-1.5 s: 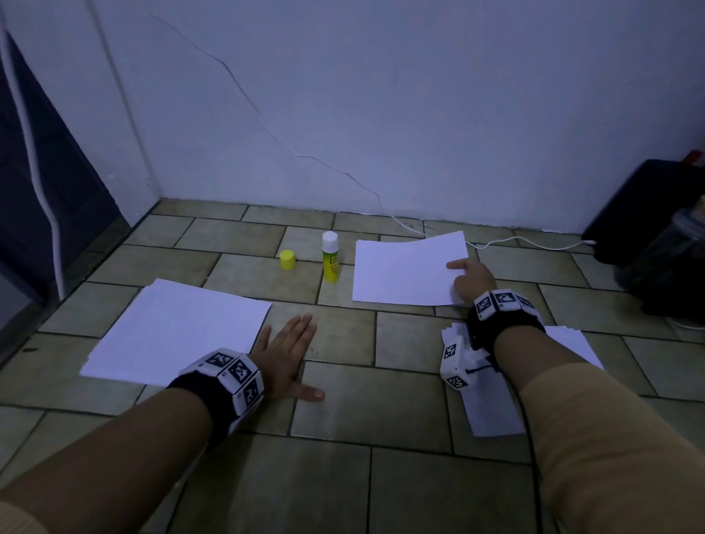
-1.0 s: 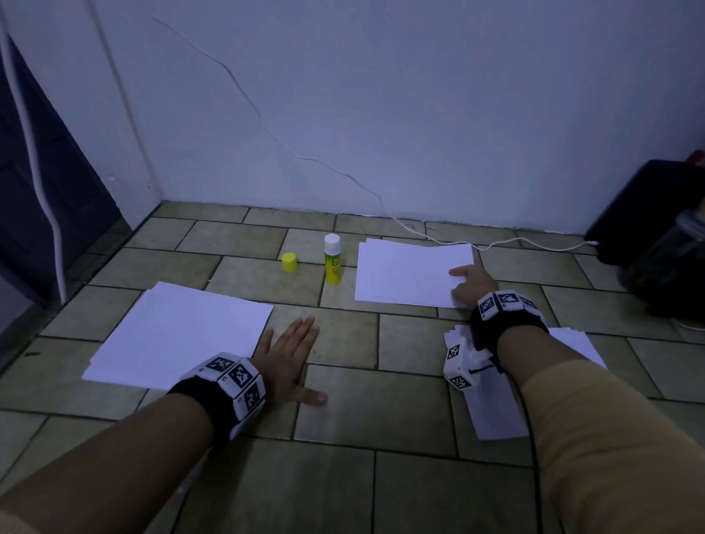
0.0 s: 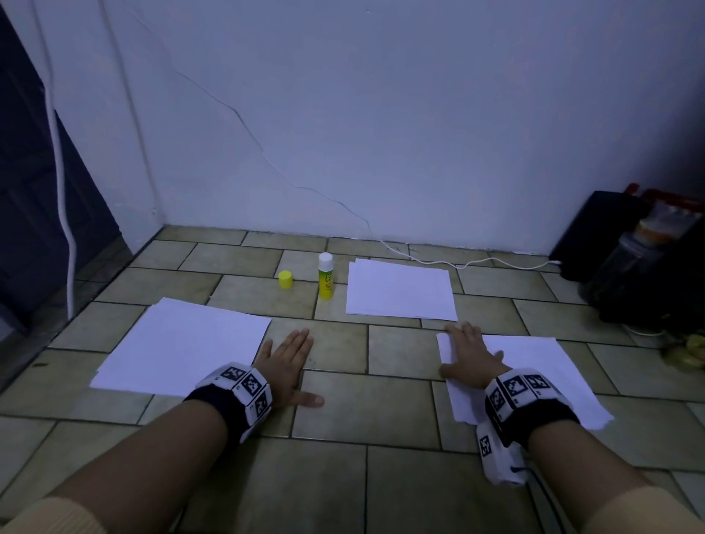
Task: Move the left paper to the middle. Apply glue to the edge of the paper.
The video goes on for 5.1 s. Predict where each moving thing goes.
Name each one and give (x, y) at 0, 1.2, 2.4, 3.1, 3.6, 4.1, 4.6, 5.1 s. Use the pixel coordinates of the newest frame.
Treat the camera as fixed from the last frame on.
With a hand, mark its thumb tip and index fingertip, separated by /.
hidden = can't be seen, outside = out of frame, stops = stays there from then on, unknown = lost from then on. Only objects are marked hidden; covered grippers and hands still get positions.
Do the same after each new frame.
white paper sheet: (184, 347) (193, 348) (328, 369) (327, 370) (335, 369) (335, 370) (335, 370) (346, 377)
yellow glue stick: (326, 276) (326, 276) (326, 276) (332, 276) (389, 304) (381, 320) (406, 362) (403, 305)
left hand: (337, 393)/(310, 335) (230, 337)/(213, 340) (337, 398)/(349, 349) (336, 398)/(350, 350) (355, 390)/(369, 352) (356, 390)/(357, 351) (348, 374)/(359, 351) (346, 393)/(346, 357)
right hand: (439, 370)/(447, 326) (418, 406)/(467, 338) (384, 280)/(395, 279) (327, 272)/(336, 280) (388, 314)/(392, 295) (382, 328)/(375, 314) (408, 374)/(395, 357) (393, 303)/(409, 303)

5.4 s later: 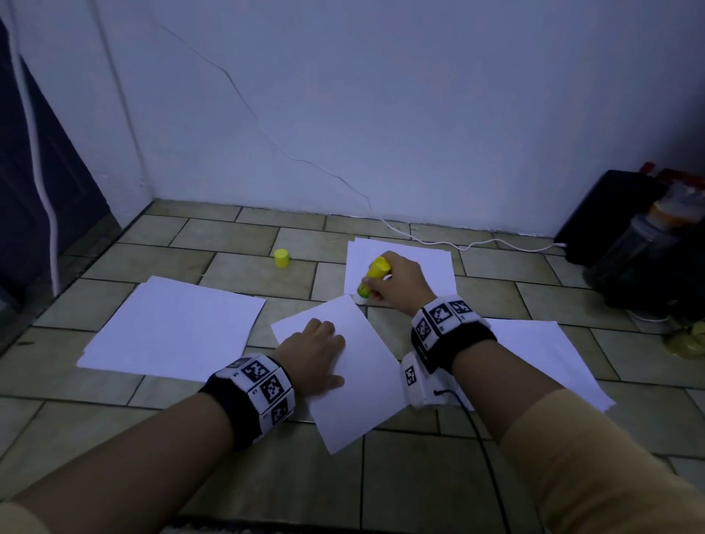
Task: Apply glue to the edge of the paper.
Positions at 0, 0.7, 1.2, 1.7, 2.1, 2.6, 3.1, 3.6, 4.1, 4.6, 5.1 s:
white paper sheet: (342, 367) (341, 365) (338, 368) (346, 363) (346, 363) (345, 364) (346, 370) (350, 367) (350, 364) (350, 358) (354, 343)
yellow glue stick: (371, 279) (393, 343) (415, 358) (396, 292) (392, 308) (431, 338) (393, 289) (340, 289) (404, 340) (446, 331) (371, 260)
left hand: (346, 378)/(341, 341) (337, 382)/(346, 333) (338, 378)/(370, 350) (352, 389)/(354, 326) (350, 368)/(353, 327) (342, 361)/(370, 333) (327, 365)/(329, 330) (320, 366)/(330, 322) (326, 358)/(330, 310) (307, 355)/(325, 310) (313, 370)/(313, 319)
right hand: (362, 278)/(374, 270) (390, 348)/(388, 332) (411, 363)/(406, 348) (389, 295)/(395, 282) (391, 310)/(389, 297) (429, 342)/(423, 325) (388, 287)/(393, 276) (338, 295)/(342, 279) (404, 348)/(396, 333) (440, 335)/(446, 325) (367, 265)/(363, 263)

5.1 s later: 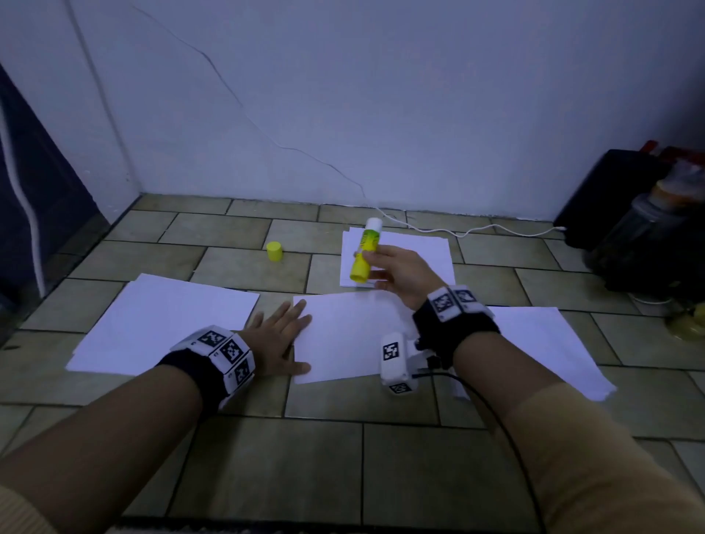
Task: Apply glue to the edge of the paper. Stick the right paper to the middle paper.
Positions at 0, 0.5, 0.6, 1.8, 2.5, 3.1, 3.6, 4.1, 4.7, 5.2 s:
white paper sheet: (352, 335) (360, 342) (360, 342) (360, 342) (360, 342) (360, 342) (360, 342) (360, 342) (359, 353) (374, 348)
white paper sheet: (536, 348) (536, 348) (536, 348) (536, 348) (517, 354) (520, 354) (525, 353) (525, 353) (516, 353) (522, 349)
yellow glue stick: (366, 251) (297, 254) stops
left hand: (310, 365)/(308, 312) (318, 369)/(307, 310) (314, 369)/(306, 309) (314, 366)/(303, 308) (321, 369)/(303, 308) (330, 379)/(304, 306) (327, 372)/(307, 306) (329, 374)/(305, 307) (319, 353)/(307, 308) (440, 344)/(441, 333)
right hand: (362, 256)/(358, 254) (301, 265)/(301, 246) (300, 263)/(300, 244) (460, 398)/(495, 321) (464, 360)/(482, 318) (477, 397)/(502, 333) (486, 374)/(500, 333) (491, 359)/(496, 332) (465, 383)/(489, 333) (489, 347)/(488, 331)

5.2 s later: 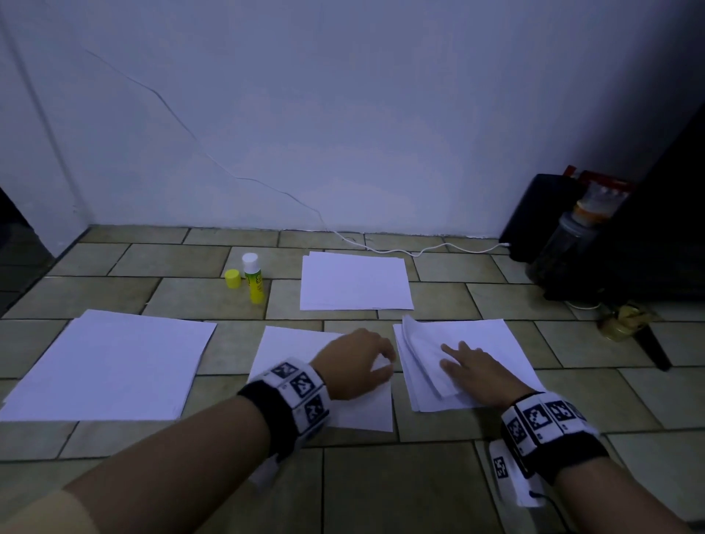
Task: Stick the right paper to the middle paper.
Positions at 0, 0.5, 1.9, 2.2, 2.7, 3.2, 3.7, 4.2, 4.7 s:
white paper sheet: (325, 380) (325, 380) (335, 379) (296, 383) (276, 413) (274, 416) (274, 412) (270, 405) (271, 402)
white paper sheet: (471, 360) (474, 362) (437, 324) (344, 345) (326, 362) (323, 364) (323, 361) (327, 362) (330, 361)
left hand: (393, 361)/(395, 350) (420, 358)/(417, 356) (365, 342)/(372, 318) (267, 401)/(277, 335) (270, 408)/(273, 340) (270, 405)/(273, 339) (273, 403)/(278, 341) (272, 403)/(272, 336) (272, 403)/(269, 337)
right hand: (442, 360)/(441, 344) (453, 353)/(447, 344) (439, 290)/(424, 304) (325, 334)/(323, 319) (299, 357)/(305, 343) (294, 362)/(304, 344) (292, 355)/(302, 340) (298, 354)/(306, 340) (300, 359)/(311, 348)

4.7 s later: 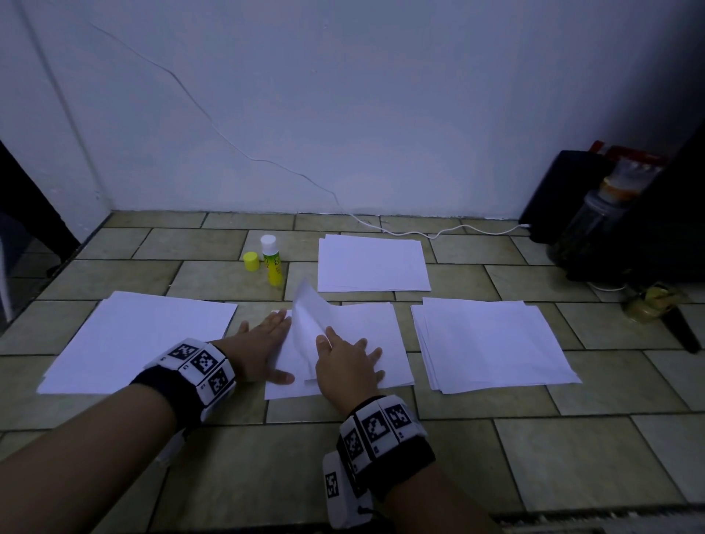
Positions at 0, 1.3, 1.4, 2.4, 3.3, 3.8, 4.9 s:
white paper sheet: (350, 340) (340, 346) (340, 347) (334, 346) (337, 347) (336, 347) (329, 374)
left hand: (294, 380)/(290, 318) (294, 372)/(301, 326) (293, 372)/(301, 325) (286, 337)/(290, 303) (284, 368)/(283, 307) (283, 380)/(284, 308) (301, 382)/(291, 308)
right hand: (321, 338)/(331, 328) (318, 349)/(331, 345) (319, 350)/(331, 346) (342, 368)/(335, 353) (283, 361)/(299, 325) (341, 376)/(367, 307) (305, 372)/(302, 316)

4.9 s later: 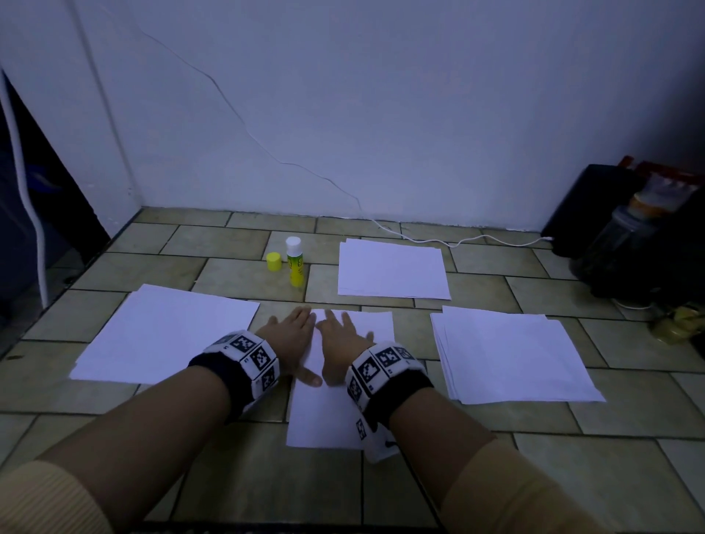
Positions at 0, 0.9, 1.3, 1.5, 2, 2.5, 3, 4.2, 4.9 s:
white paper sheet: (347, 377) (358, 377) (348, 355) (347, 353) (348, 354) (352, 377) (351, 369) (355, 352) (356, 349)
left hand: (320, 383)/(311, 309) (300, 349)/(331, 320) (310, 392)/(314, 310) (311, 394)/(308, 310) (306, 396)/(308, 311) (321, 357)/(326, 341) (326, 380)/(318, 309) (308, 387)/(307, 320) (310, 392)/(303, 310)
right hand: (324, 373)/(322, 318) (345, 354)/(352, 334) (315, 366)/(318, 318) (327, 359)/(325, 315) (372, 353)/(390, 307) (340, 351)/(348, 327) (332, 349)/(347, 307) (399, 395)/(403, 313) (392, 346)/(409, 298)

